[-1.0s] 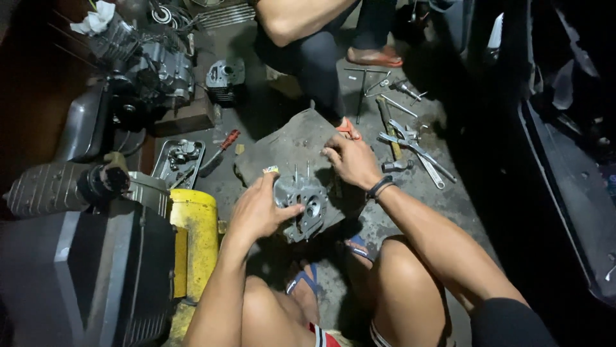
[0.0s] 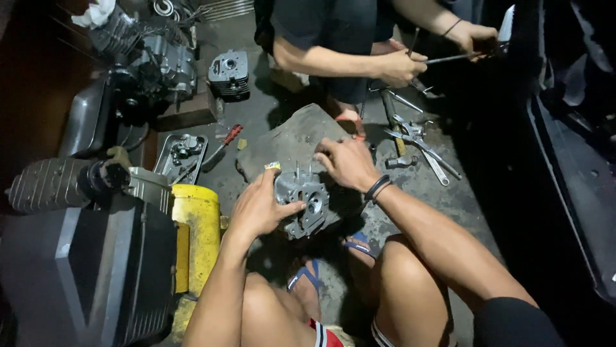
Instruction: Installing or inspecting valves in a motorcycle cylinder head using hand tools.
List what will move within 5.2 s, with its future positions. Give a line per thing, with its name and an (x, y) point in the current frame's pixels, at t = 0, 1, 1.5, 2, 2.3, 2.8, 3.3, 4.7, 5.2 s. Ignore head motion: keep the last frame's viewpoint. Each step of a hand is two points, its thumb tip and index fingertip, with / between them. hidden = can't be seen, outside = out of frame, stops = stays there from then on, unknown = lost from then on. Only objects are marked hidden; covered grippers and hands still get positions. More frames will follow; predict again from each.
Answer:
small metal wrench: (316, 157) (318, 152) (313, 155) (306, 163) (308, 164) hidden hidden (315, 155) (338, 139)
right hand: (320, 155)/(319, 153) (323, 151)/(324, 149) (316, 155)/(316, 154) (310, 163)/(319, 162) (312, 165)/(316, 161) (313, 161)/(321, 160) (317, 151)/(321, 148) (315, 158)/(317, 157) (336, 139)/(339, 135)

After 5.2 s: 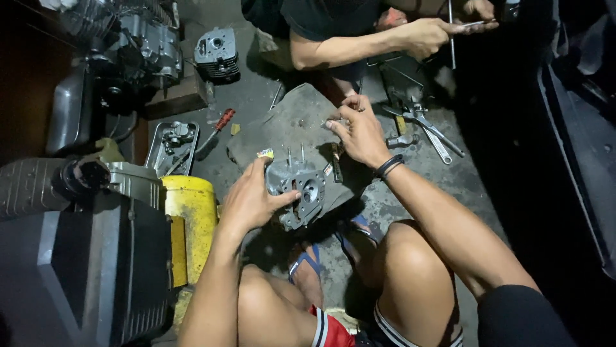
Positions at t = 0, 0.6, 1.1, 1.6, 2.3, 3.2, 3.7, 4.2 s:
small metal wrench: (332, 123) (337, 117) (330, 117) (317, 124) (308, 146) (307, 145) (308, 142) (318, 138)
right hand: (330, 123)/(333, 119) (337, 121)/(336, 112) (335, 118)/(328, 110) (326, 128)/(328, 124) (315, 148)/(316, 144) (311, 147)/(312, 143) (311, 145)/(313, 141) (323, 141)/(324, 137)

